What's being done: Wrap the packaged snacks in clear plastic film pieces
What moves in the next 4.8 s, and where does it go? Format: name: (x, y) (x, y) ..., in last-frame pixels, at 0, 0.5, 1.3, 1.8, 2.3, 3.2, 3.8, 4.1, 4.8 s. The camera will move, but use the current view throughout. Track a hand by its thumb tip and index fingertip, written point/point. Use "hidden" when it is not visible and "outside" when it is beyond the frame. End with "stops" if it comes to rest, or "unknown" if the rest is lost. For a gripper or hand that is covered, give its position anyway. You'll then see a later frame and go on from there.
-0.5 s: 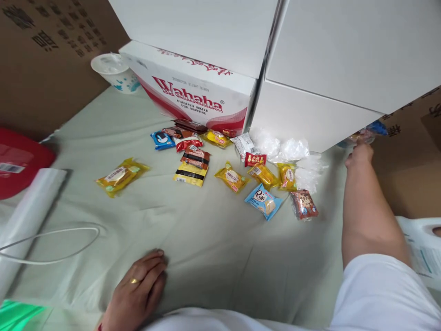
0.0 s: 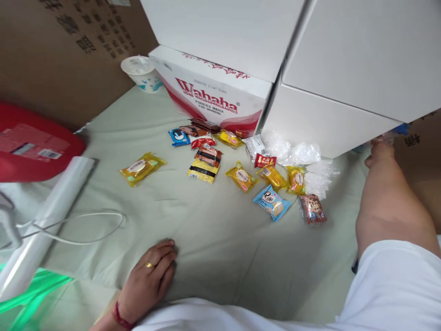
large clear plastic film sheet: hidden hidden (200, 229) (207, 225) (205, 223) (211, 225) (203, 225) (192, 221) (207, 214)
left hand: (168, 261)/(178, 258) (168, 265)/(179, 260) (149, 208)/(179, 210) (173, 243)/(175, 242) (171, 255)/(176, 247) (193, 265)/(188, 255) (129, 230)/(133, 230) (101, 240)/(101, 242) (111, 246)/(97, 212)

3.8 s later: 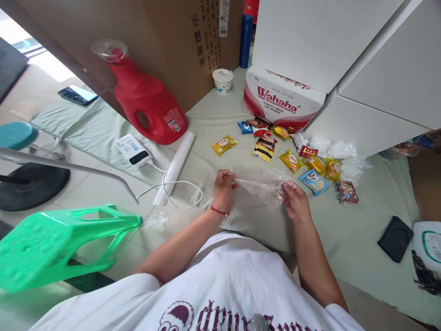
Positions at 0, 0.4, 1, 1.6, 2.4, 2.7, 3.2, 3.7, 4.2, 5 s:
large clear plastic film sheet: (260, 189) (256, 183) (257, 185) (256, 198) (253, 189) (257, 189) stops
white paper cup with blue pattern: (223, 80) (223, 80) (223, 80) (223, 80) (223, 80) (223, 80) (223, 80) (223, 80) (221, 79) (337, 134)
left hand: (235, 173)/(232, 176) (220, 176)/(218, 178) (242, 172)/(241, 152) (242, 176)/(241, 181) (226, 173)/(220, 167) (245, 180)/(248, 171) (238, 187)/(241, 170) (239, 193)/(240, 171) (236, 189)/(239, 169) (237, 186)/(240, 171)
right hand: (282, 182)/(282, 185) (282, 183)/(282, 178) (260, 201)/(250, 200) (278, 188)/(280, 184) (280, 185)/(286, 180) (284, 194)/(289, 184) (278, 231)/(271, 233) (260, 147)/(261, 150) (220, 83)/(222, 86) (340, 140)/(350, 143)

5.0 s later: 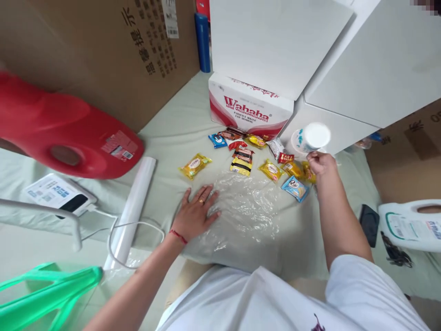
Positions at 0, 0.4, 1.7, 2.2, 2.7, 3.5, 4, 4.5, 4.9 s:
large clear plastic film sheet: (243, 216) (243, 216) (243, 216) (243, 216) (243, 216) (244, 214) (245, 219) (251, 219) (245, 231)
white paper cup with blue pattern: (310, 138) (331, 134) hidden hidden hidden hidden hidden hidden hidden
left hand: (219, 211)/(220, 192) (218, 210)/(220, 192) (216, 208)/(217, 192) (215, 208)/(218, 192) (218, 210)/(219, 191) (217, 215)/(217, 194) (206, 208)/(214, 201) (238, 208)/(237, 193) (240, 209)/(238, 192)
right hand: (314, 145)/(323, 146) (325, 145)/(335, 144) unknown

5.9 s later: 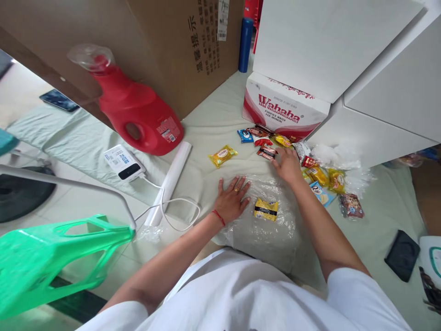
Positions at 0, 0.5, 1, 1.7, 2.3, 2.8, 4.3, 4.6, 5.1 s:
large clear plastic film sheet: (262, 222) (262, 222) (262, 222) (261, 222) (254, 223) (258, 236) (260, 204) (258, 201) (261, 198)
brown snack packet with black stripe: (267, 154) (272, 198) (265, 203) (256, 204) (255, 206) (257, 207) (260, 207) (258, 206) (263, 208)
right hand: (271, 160)/(274, 150) (267, 203)/(267, 187) (267, 213)/(264, 198) (257, 214)/(257, 199) (257, 215)/(256, 201) (259, 214)/(258, 199) (285, 200)/(286, 202) (290, 193)/(288, 195) (266, 179)/(264, 178)

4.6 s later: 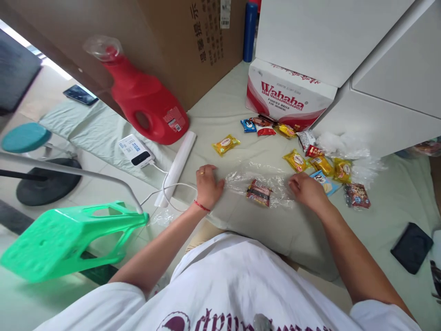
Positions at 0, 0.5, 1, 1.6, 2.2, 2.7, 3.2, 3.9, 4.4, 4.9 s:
large clear plastic film sheet: (258, 186) (261, 185) (250, 184) (263, 193) (260, 194) (261, 193) (264, 194) (279, 196) (345, 197) (345, 201)
yellow snack packet with black stripe: hidden hidden hidden hidden hidden hidden hidden (281, 197) (344, 198) (346, 202)
brown snack packet with black stripe: (259, 193) (263, 195) (262, 198) (255, 195) (254, 194) (257, 196) (262, 195) (275, 189) hidden hidden
left hand: (220, 179)/(218, 170) (258, 194)/(265, 190) (256, 195)/(262, 194) (250, 184)/(246, 168) (232, 189)/(231, 182) (255, 191)/(257, 197) (258, 198)/(251, 190) (267, 224)/(278, 212) (244, 199)/(247, 195) (243, 199)/(248, 201)
right hand: (291, 181)/(290, 183) (268, 168)/(266, 167) (267, 192)/(255, 188) (257, 202)/(246, 198) (258, 205)/(249, 203) (259, 208)/(249, 205) (280, 195)/(281, 194) (286, 203)/(278, 199) (351, 201)/(350, 203) (368, 145)/(375, 138)

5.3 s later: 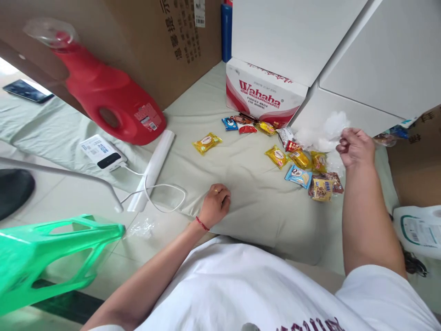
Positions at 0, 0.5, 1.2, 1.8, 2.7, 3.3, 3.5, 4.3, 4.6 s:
folded translucent plastic film sheet: (336, 127) (262, 187) (296, 199) (291, 201) (272, 208) (264, 208) (262, 208) (260, 204) (259, 213)
small folded plastic film piece: hidden hidden (286, 143) (264, 188) (266, 174) stops
left hand: (227, 197)/(231, 199) (266, 197)/(258, 182) (285, 150)/(287, 150) (267, 196)/(260, 196) (272, 204)/(270, 206) (251, 192)/(254, 202) (257, 204)/(252, 207) (245, 197)/(240, 203) (239, 196)/(236, 197)
right hand: (342, 127)/(348, 133) (272, 196)/(273, 196) (304, 207)/(304, 204) (299, 204)/(300, 200) (277, 211)/(278, 207) (282, 215)/(283, 213) (284, 208)/(285, 206) (277, 209)/(277, 208) (280, 212)/(280, 213)

